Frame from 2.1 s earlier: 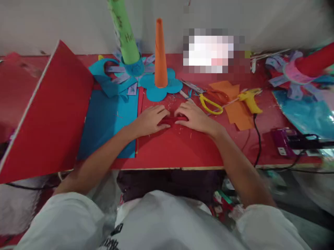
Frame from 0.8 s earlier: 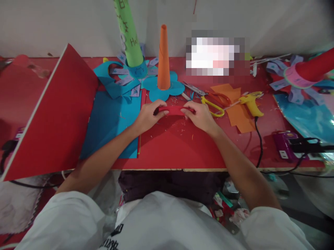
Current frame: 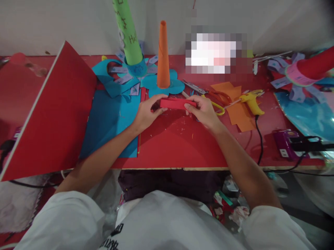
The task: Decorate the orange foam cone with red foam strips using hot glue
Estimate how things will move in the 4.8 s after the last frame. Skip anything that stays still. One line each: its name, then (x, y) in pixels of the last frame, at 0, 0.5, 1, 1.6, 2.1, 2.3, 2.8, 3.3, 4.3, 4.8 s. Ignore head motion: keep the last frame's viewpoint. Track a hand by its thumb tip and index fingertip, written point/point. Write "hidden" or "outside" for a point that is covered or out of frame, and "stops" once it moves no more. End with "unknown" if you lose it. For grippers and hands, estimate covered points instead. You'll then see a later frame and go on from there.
folded red foam strip: (177, 104) (174, 107) (176, 108) (173, 113) (169, 109) (170, 108) (171, 103) (184, 65) (185, 63) (184, 60)
scissors with yellow and red handles: (207, 95) (207, 95) (207, 95) (207, 95) (205, 95) (205, 95) (208, 91) (223, 86) (200, 97) (199, 96)
left hand: (169, 108)/(167, 97) (165, 104)/(168, 103) (169, 111)/(170, 105) (172, 115)/(169, 118) (169, 109)/(165, 113) (169, 109)/(166, 113) (169, 105)/(168, 107) (180, 65)/(173, 74) (183, 62)/(175, 79) (182, 61)/(173, 77)
right hand: (183, 104)/(185, 106) (181, 107)/(184, 111) (183, 104)/(187, 107) (176, 109)/(178, 117) (210, 101)/(213, 96) (213, 103)/(215, 95) (218, 102)/(220, 91) (217, 95)/(208, 100) (195, 110)/(194, 111) (189, 109)/(197, 114)

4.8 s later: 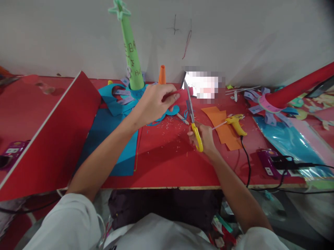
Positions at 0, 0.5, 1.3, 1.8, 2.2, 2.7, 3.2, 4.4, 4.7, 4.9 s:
folded red foam strip: (180, 95) (179, 102) (184, 119) (180, 119) (189, 113) (188, 113) (163, 72) (173, 78) stops
scissors with yellow and red handles: (192, 119) (196, 120) (217, 115) (199, 121) (212, 116) (209, 118) (185, 126) stops
left hand: (178, 95)/(170, 106) (180, 102)/(172, 112) (176, 115)/(177, 111) (181, 113)/(181, 106) (186, 109)/(176, 102) (191, 112)/(179, 121) (168, 76)/(160, 94) (177, 83)/(167, 98) (176, 82)/(171, 94) (176, 82)/(170, 96)
right hand: (184, 130)/(191, 134) (186, 129)/(189, 128) (191, 123)/(196, 123) (182, 128)/(188, 128) (188, 123)/(194, 125) (187, 123)/(192, 127) (182, 135)/(174, 136) (177, 137)/(178, 141) (176, 137)/(178, 141) (178, 137)/(176, 139)

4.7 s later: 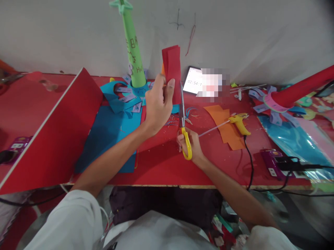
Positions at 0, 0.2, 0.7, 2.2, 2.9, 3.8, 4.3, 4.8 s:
folded red foam strip: (173, 73) (175, 74) (175, 72) (175, 76) (174, 73) (178, 78) stops
left hand: (178, 78)/(173, 91) (178, 78)/(171, 93) (180, 81)/(167, 93) (177, 81)/(166, 96) (179, 79)/(167, 95) (181, 83)/(168, 98) stops

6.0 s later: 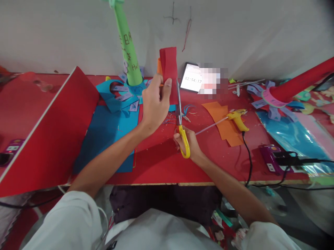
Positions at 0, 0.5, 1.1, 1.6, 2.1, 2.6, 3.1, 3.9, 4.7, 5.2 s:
folded red foam strip: (170, 74) (173, 77) (180, 83) (180, 84) (187, 93) (193, 99) (188, 123) (186, 114) (180, 120) (183, 127)
scissors with yellow and red handles: (181, 121) (181, 121) (184, 120) (185, 119) (190, 117) (200, 113) (211, 109) (210, 107) (193, 113) (198, 114)
left hand: (176, 79)/(163, 94) (176, 80)/(166, 97) (183, 86)/(172, 100) (185, 88)/(172, 102) (193, 95)/(174, 108) (196, 101)/(177, 111) (186, 124)/(176, 126) (174, 107)/(174, 106) (178, 106)/(177, 106) (183, 112)/(181, 113)

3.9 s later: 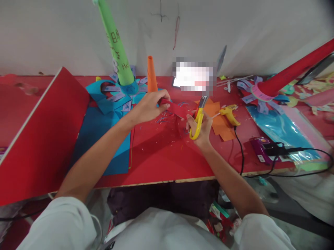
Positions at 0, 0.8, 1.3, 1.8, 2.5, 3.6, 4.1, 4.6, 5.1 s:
folded red foam strip: (178, 112) (173, 118) (176, 125) (176, 123) (178, 119) (152, 67) (151, 65) (150, 66) (156, 73)
scissors with yellow and red handles: (202, 104) (186, 111) (190, 111) (191, 111) (195, 111) (171, 120) (168, 123) (168, 123) (170, 120)
left hand: (167, 105)/(167, 104) (170, 104)/(169, 104) (176, 110)/(174, 111) (161, 97)/(163, 100) (177, 106)/(169, 114) (154, 72)/(150, 91) (157, 74)/(148, 83) (155, 71)/(149, 86) (161, 77)/(154, 91)
right hand: (186, 114)/(191, 116) (171, 121)/(181, 124) (174, 120)/(181, 124) (174, 119)/(183, 123) (176, 119)/(181, 122) (170, 133)/(166, 135) (167, 135)/(164, 138) (163, 135)/(165, 139) (166, 134)/(167, 135)

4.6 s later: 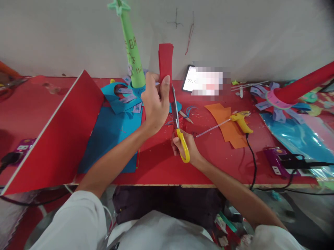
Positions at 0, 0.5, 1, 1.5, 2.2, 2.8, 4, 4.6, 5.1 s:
folded red foam strip: (166, 70) (172, 76) (171, 77) (179, 87) (188, 97) (167, 72) (162, 72) (166, 76) (171, 81)
scissors with yellow and red handles: (177, 125) (180, 123) (181, 123) (184, 121) (190, 120) (181, 122) (176, 125) stops
left hand: (171, 75)/(162, 88) (176, 81)/(167, 94) (177, 80)/(168, 94) (183, 90)/(174, 100) (191, 100)/(180, 110) (171, 78)/(162, 90) (168, 77)/(160, 88) (170, 80)/(162, 91) unknown
right hand: (173, 137)/(174, 141) (176, 136)/(176, 137) (175, 135)/(178, 139) (177, 133)/(180, 139) (185, 129)/(183, 135) (182, 134)/(173, 138) (172, 136)/(175, 143) (175, 137)/(174, 140) (171, 136)/(175, 140)

